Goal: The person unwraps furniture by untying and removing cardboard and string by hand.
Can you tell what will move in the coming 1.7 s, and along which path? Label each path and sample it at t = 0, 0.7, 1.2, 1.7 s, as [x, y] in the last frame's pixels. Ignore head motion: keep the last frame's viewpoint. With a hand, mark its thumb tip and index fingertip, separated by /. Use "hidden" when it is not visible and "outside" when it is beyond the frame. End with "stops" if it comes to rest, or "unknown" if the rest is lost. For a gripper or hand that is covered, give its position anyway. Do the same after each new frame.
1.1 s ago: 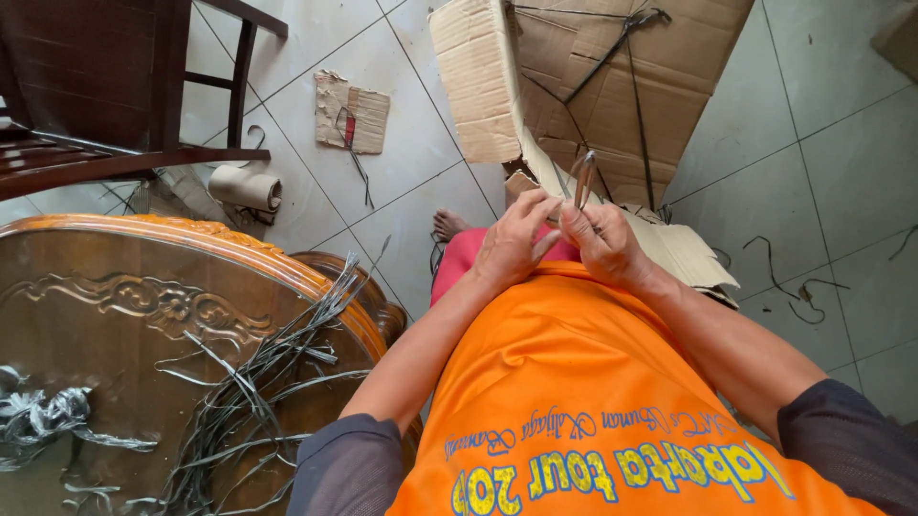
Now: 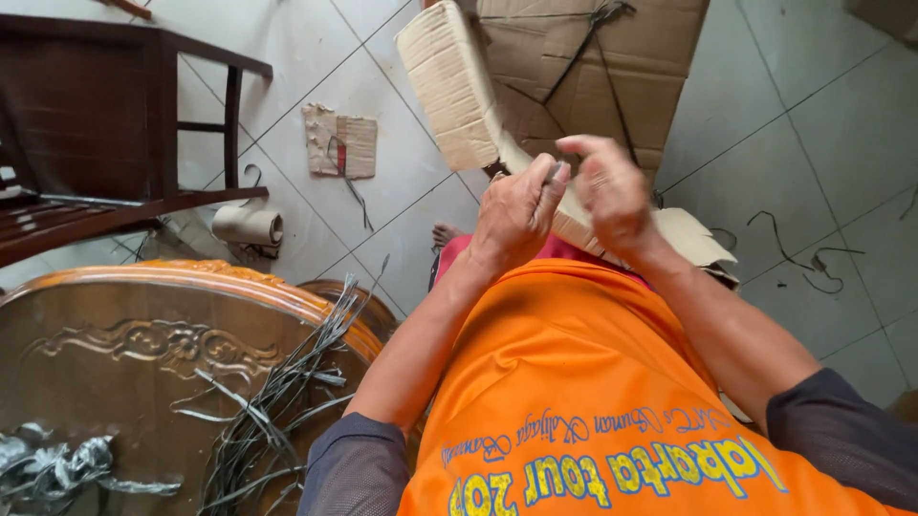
small metal scissors: hidden [587, 139] [638, 152] [503, 169]
left hand: [567, 173]/[550, 192] [557, 210]/[560, 202] [551, 209]/[560, 211] [532, 178]/[545, 214]
right hand: [587, 165]/[562, 148] [583, 161]/[576, 211] [547, 155]/[527, 187] [538, 188]/[530, 165]

